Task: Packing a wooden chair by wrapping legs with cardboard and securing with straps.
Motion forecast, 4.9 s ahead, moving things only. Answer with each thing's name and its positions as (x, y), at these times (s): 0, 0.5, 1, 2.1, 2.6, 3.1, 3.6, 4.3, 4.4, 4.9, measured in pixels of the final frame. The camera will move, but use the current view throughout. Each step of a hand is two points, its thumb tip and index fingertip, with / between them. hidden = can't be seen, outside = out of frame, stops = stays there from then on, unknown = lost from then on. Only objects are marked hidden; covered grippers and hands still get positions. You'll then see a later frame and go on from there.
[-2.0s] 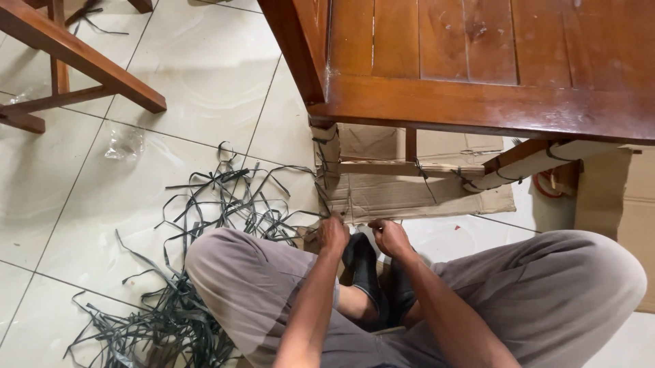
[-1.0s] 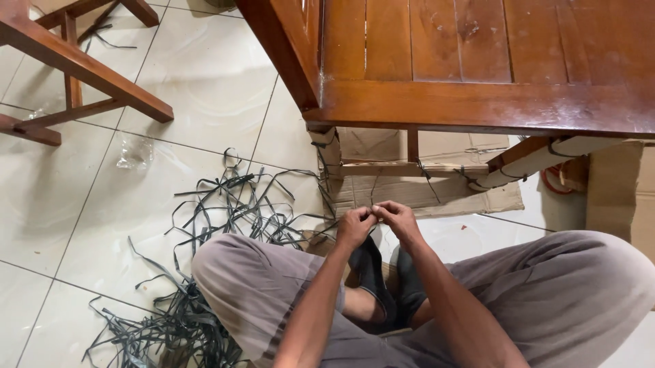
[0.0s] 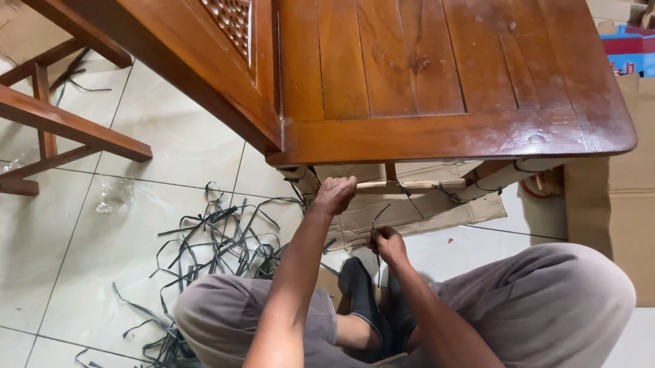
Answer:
short black strap: (375, 230) (367, 227) (373, 223) (359, 201) (357, 194) (361, 193) (359, 193) (356, 190) (358, 189) (358, 197)
left hand: (347, 194)/(348, 188) (366, 187)/(348, 188) (363, 181)/(352, 190) (354, 199)/(353, 190) (358, 197)/(353, 186) (364, 185)/(358, 181) (361, 191)/(355, 187) stops
right hand: (372, 232)/(371, 232) (365, 228)/(365, 229) (367, 210)/(368, 204) (360, 185)/(367, 200) (360, 189)/(363, 201) (363, 191)/(369, 202) (360, 188)/(367, 202) (362, 194)/(363, 207) (364, 197)/(363, 210) (363, 208)/(356, 205)

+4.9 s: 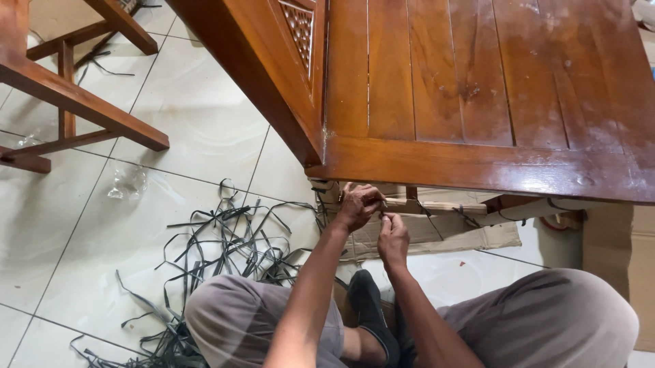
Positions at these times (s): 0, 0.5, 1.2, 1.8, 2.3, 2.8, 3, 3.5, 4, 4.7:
short black strap: (382, 209) (385, 204) (385, 203) (381, 204) (380, 197) stops
left hand: (383, 203)/(382, 203) (384, 204)/(383, 203) (381, 201)/(383, 201) (384, 202)/(385, 200) (380, 202)/(384, 198) (375, 198)/(379, 195) (371, 197)/(374, 196) (371, 200)/(375, 200) (372, 186)/(375, 188) (376, 188)/(372, 194)
right hand: (386, 220)/(379, 216) (390, 209)/(386, 208) (383, 206)/(387, 206) (375, 213)/(377, 211) (381, 202)/(382, 199) (385, 204)/(384, 204) (382, 205)/(381, 201) (380, 205)/(385, 201) (380, 201)/(376, 198) (379, 203)/(378, 201)

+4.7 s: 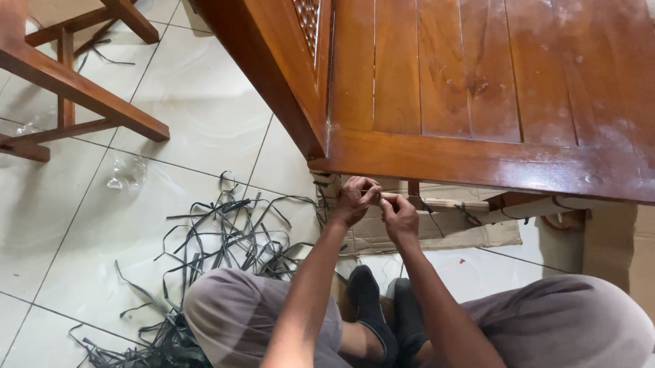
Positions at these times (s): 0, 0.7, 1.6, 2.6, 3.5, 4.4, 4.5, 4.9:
short black strap: (380, 195) (376, 199) (377, 202) (381, 210) (380, 200) stops
left hand: (380, 187)/(375, 192) (375, 182)/(371, 189) (377, 195)/(379, 193) stops
right hand: (382, 201)/(381, 199) (381, 221)/(377, 209) (382, 224)/(375, 210) (409, 211)/(394, 206) (381, 205)/(376, 204) (385, 199)/(388, 198) (385, 199)/(387, 199) (379, 202)/(379, 201)

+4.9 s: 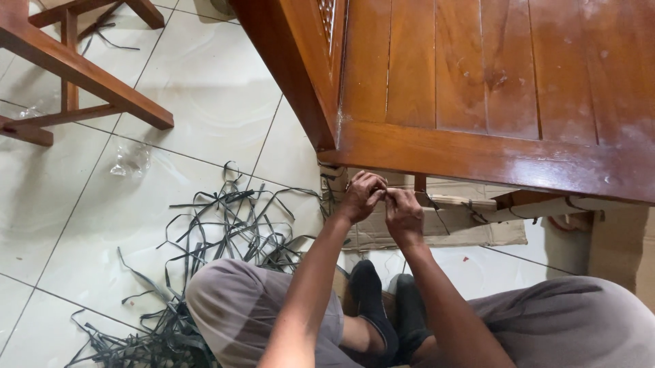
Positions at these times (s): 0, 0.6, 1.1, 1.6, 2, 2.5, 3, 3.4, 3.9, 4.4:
short black strap: (387, 191) (384, 189) (386, 188) (387, 188) (385, 192) (384, 196) (384, 197) (388, 202) (406, 216) (406, 216)
left hand: (383, 192)/(383, 192) (380, 191)/(380, 188) (380, 195)/(380, 192) (380, 192)/(381, 190) (376, 189)/(378, 188) (381, 192)/(378, 190) (383, 188)/(378, 189) (383, 186)/(379, 186) (384, 193)/(387, 180) (344, 202)/(324, 178)
right hand: (386, 195)/(386, 195) (387, 193)/(389, 194) (387, 190)/(389, 193) (386, 189)/(387, 192) (387, 202)/(388, 204) (386, 207)/(387, 209) (385, 207)/(384, 212) (374, 225)/(376, 229) (443, 206)/(439, 210) outside

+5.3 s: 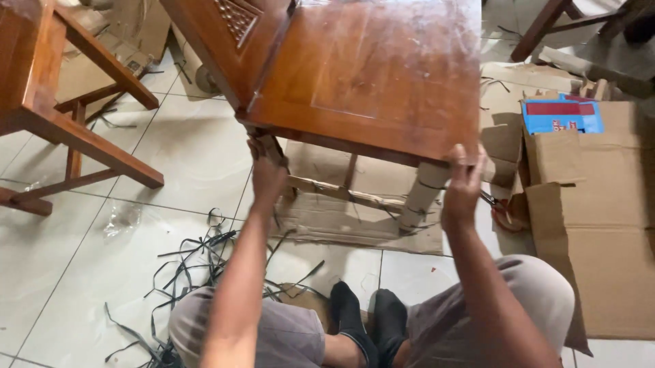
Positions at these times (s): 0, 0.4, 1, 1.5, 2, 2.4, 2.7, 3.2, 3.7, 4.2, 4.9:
wooden chair with cardboard-wrapped legs: (363, 77) (364, 78) (366, 78) (362, 74) (360, 80) (367, 83) (379, 79) (357, 97) (364, 94) (361, 93) (349, 89)
left hand: (281, 160)/(266, 134) (304, 149)/(294, 140) (357, 142)/(327, 148) (364, 143)/(328, 153) (372, 139)/(317, 142) (360, 147)/(319, 138) (326, 129)/(307, 117) (275, 149)/(276, 137) (295, 163)/(273, 154) (304, 163)/(270, 153) (248, 126)/(247, 114)
right hand: (458, 143)/(476, 143) (418, 171)/(446, 150) (425, 161)/(435, 146) (431, 154)/(435, 148) (456, 98)/(452, 109) (450, 95)/(448, 109) (428, 114)/(427, 127) (493, 106)/(479, 114) (507, 90)/(490, 85) (500, 89)/(480, 82) (498, 93)/(473, 93)

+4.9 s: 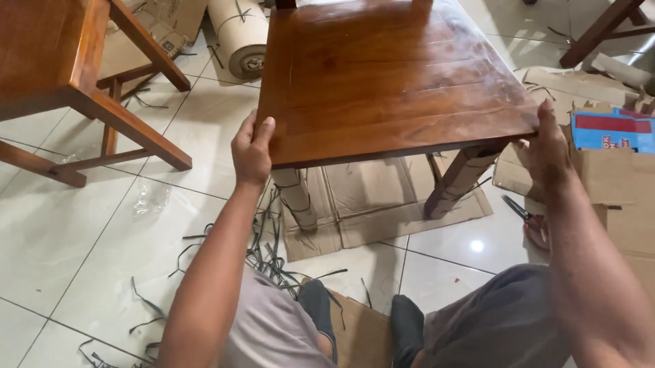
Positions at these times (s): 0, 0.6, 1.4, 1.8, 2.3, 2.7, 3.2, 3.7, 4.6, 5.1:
wooden chair with cardboard-wrapped legs: (379, 87) (368, 99) (389, 110) (395, 113) (393, 117) stops
large flattened cardboard box with blue label: (622, 225) (622, 225) (622, 225) (622, 225) (622, 225) (622, 225) (622, 225) (622, 225) outside outside
left hand: (268, 122)/(268, 108) (218, 139)/(235, 133) (237, 151)/(251, 135) (241, 156)/(253, 140) (346, 181)/(348, 160) (497, 251)/(509, 245) (571, 297)/(569, 295) (525, 284)/(529, 281) (508, 284)/(513, 278) (513, 298)/(514, 289)
right hand: (550, 104)/(518, 100) (505, 152)/(491, 154) (538, 176)/(524, 178) (553, 176)/(539, 176) (549, 169)/(534, 192) (557, 207)/(573, 192) (612, 293)/(607, 288) (605, 313)/(628, 314) (642, 319)/(635, 322) (643, 309)/(641, 308)

